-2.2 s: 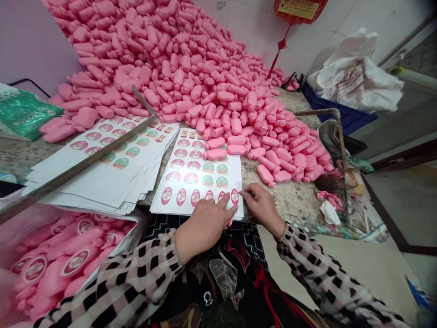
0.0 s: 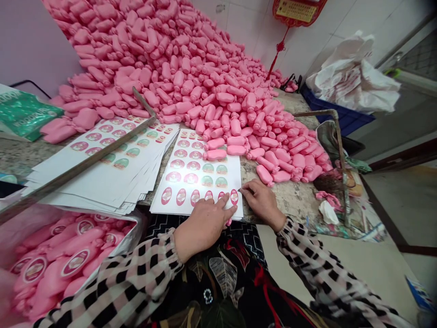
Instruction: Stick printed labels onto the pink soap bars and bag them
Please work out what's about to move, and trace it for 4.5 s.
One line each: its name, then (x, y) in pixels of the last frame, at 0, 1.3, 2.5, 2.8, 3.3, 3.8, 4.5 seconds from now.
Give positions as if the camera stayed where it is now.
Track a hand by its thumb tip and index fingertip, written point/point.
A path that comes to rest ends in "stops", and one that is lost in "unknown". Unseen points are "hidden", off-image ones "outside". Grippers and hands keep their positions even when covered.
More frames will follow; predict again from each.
small thin metal blade: (240, 190) (239, 190) (242, 183) (239, 185) (244, 191) (251, 190) (259, 206)
right hand: (243, 190)/(242, 191) (242, 189)/(242, 191) (244, 181)/(247, 184) (240, 185)/(243, 186) (247, 190)/(248, 190) (259, 194)/(254, 192) (266, 210)/(262, 208)

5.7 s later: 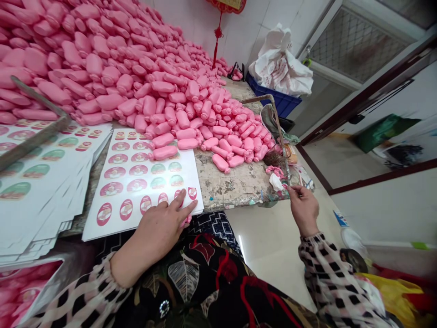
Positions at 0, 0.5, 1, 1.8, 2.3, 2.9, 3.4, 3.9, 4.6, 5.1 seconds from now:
pink soap bar: (186, 220) (188, 220) (188, 221) (188, 221) (189, 221) (189, 221) (189, 222) (190, 222) (190, 223) (148, 219)
oval pink label: (193, 193) (193, 193) (193, 193) (193, 193) (193, 193) (193, 193) (193, 196) (193, 194) (195, 189) (184, 187)
small thin metal blade: (287, 187) (264, 194) (237, 206) (248, 191) (199, 186) (198, 188) (195, 191) (198, 191) (199, 186) (187, 185)
left hand: (183, 217)/(195, 203) (183, 219)/(195, 203) (183, 219)/(195, 203) (183, 219)/(195, 203) (184, 221)/(195, 204) (183, 221)/(195, 204) (183, 222)/(197, 205) (183, 223)/(197, 205) (182, 223)/(198, 206) (147, 192)/(167, 194)
right hand: (289, 187)/(290, 190) (266, 193)/(266, 195) (238, 204)/(240, 208) (248, 191)/(247, 191) (202, 185)/(202, 187) (199, 187)/(200, 187) (196, 190)/(201, 193) (199, 189)/(202, 191) (199, 185)/(204, 187) (187, 185)/(194, 186)

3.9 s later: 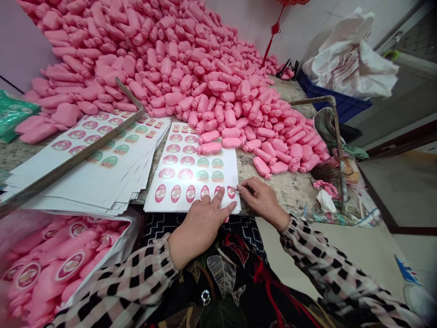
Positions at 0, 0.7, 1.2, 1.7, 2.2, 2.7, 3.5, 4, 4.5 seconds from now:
pink soap bar: (226, 219) (226, 219) (198, 207) (200, 210) (203, 213) stops
oval pink label: (231, 192) (235, 188) (228, 184) (271, 202) (275, 208) (279, 208) (273, 218) (278, 221) hidden
small thin metal blade: (237, 190) (240, 185) (232, 183) (276, 200) (281, 206) (285, 209) (277, 225) (283, 225) hidden
left hand: (219, 217)/(234, 203) (219, 217)/(235, 205) (202, 182)/(213, 187) (206, 189)/(215, 192) (211, 192)/(218, 194) (213, 193)/(218, 196) stops
right hand: (239, 188)/(241, 190) (241, 185)/(244, 188) (233, 183)/(238, 185) (278, 200)/(281, 203) (284, 208)/(285, 211) (290, 212)/(289, 214) (280, 231)/(275, 227) (287, 232)/(286, 231) (293, 223)/(299, 226)

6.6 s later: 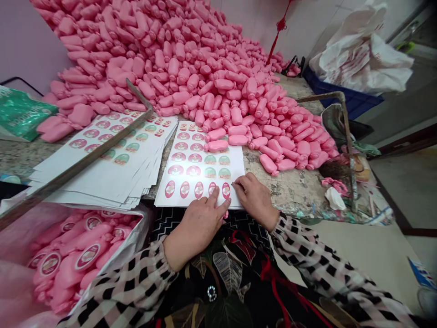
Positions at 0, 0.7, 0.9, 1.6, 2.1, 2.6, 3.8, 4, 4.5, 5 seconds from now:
pink soap bar: (225, 214) (225, 215) (226, 216) (225, 216) (226, 216) (226, 216) (200, 196) (200, 198) stops
oval pink label: (226, 190) (226, 190) (226, 190) (226, 190) (226, 190) (226, 190) (204, 195) (204, 197) (202, 198) (205, 199)
small thin metal blade: (234, 184) (233, 185) (233, 186) (233, 185) (233, 187) (231, 188) (208, 191) (207, 193) (205, 195) hidden
left hand: (220, 219)/(229, 201) (218, 217)/(230, 201) (218, 217)/(230, 201) (220, 217)/(230, 200) (220, 218)/(229, 201) (221, 217)/(231, 200) (188, 172)/(207, 180) (190, 173)/(210, 180) (189, 173)/(212, 179) (217, 212)/(216, 188)
right hand: (236, 184)/(236, 186) (238, 186)/(235, 186) (237, 186)/(235, 186) (239, 186)/(237, 188) (238, 188)/(237, 191) (233, 188)/(234, 191) (211, 191)/(217, 193) (208, 194)/(214, 196) (207, 194)/(212, 197) (211, 198)/(214, 200)

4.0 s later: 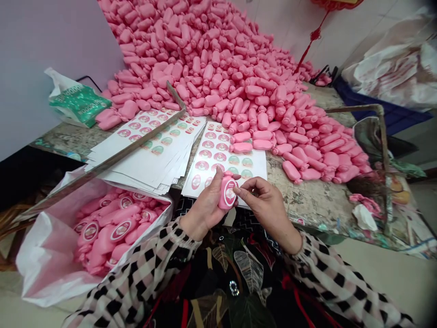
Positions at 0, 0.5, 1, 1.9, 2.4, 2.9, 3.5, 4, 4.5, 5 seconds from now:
pink soap bar: (227, 192) (226, 193) (229, 195) (239, 209) (194, 202) hidden hidden hidden hidden hidden
pink soap bar: (242, 148) (242, 148) (242, 148) (242, 148) (242, 148) (235, 146) (215, 184) (229, 213) (230, 216) (232, 216)
oval pink label: (231, 192) (228, 193) (232, 194) (240, 208) (196, 203) hidden hidden hidden hidden hidden
small thin metal blade: (236, 189) (233, 190) hidden hidden hidden hidden (247, 186) (242, 184) (241, 185) (240, 187)
left hand: (221, 168)/(237, 178) (221, 168)/(239, 176) (244, 207)/(241, 186) (241, 231)/(250, 210) (209, 207)/(202, 191) (148, 195)/(150, 188) (222, 173)/(225, 177) (224, 213)/(236, 199) (222, 216)/(236, 201) (226, 215)/(240, 197)
right hand: (237, 189)/(241, 192) (236, 189)/(238, 193) (239, 193)/(240, 197) (243, 187)/(245, 189) (234, 192)/(235, 188) (245, 154)/(239, 144) (251, 189)/(244, 183) (245, 183)/(244, 185) (245, 184)/(245, 188) (245, 187)/(242, 191)

